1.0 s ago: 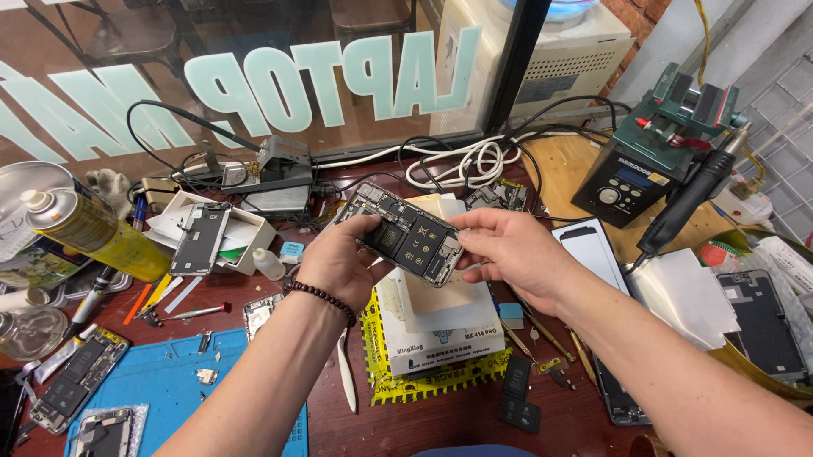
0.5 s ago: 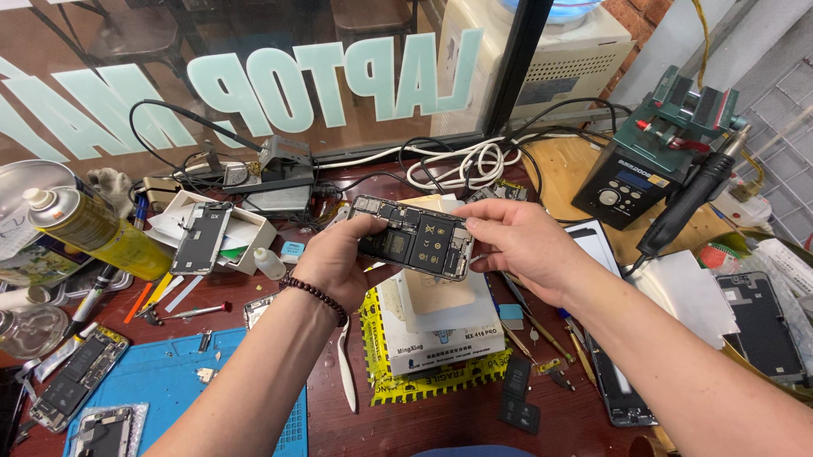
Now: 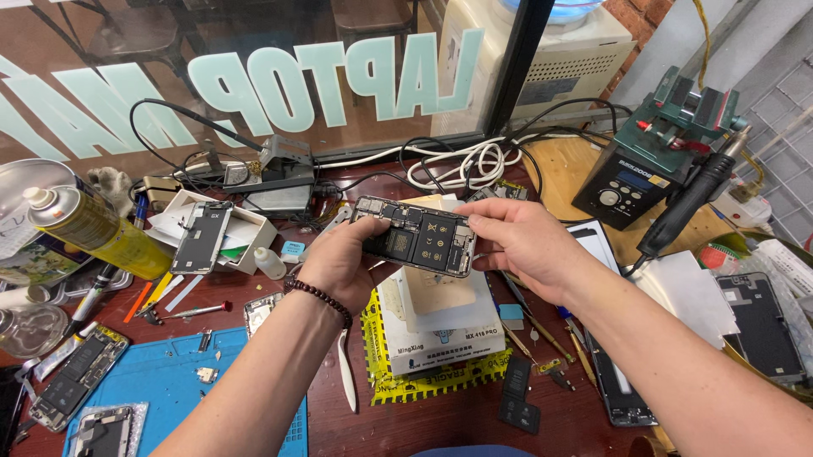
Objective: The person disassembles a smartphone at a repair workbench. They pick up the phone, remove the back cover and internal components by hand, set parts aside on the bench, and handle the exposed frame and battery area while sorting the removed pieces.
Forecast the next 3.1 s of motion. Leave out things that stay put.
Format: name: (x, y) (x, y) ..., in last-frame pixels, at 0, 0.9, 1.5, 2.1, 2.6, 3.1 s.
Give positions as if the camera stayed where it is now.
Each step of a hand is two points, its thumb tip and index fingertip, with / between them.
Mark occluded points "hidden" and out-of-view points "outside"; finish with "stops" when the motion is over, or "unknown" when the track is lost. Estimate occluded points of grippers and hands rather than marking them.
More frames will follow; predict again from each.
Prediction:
opened smartphone with exposed black battery: (413, 236) (422, 238) (425, 239) (428, 236) stops
left hand: (382, 222)/(382, 218) (391, 226)/(386, 220) (395, 229)/(396, 224) (400, 234)/(399, 223) (403, 239)/(401, 227) (402, 243)/(404, 228)
right hand: (472, 219)/(454, 217) (458, 227)/(451, 226) (461, 224)/(452, 225) (460, 233)/(450, 223) (462, 238)/(452, 228) (460, 253)/(455, 227)

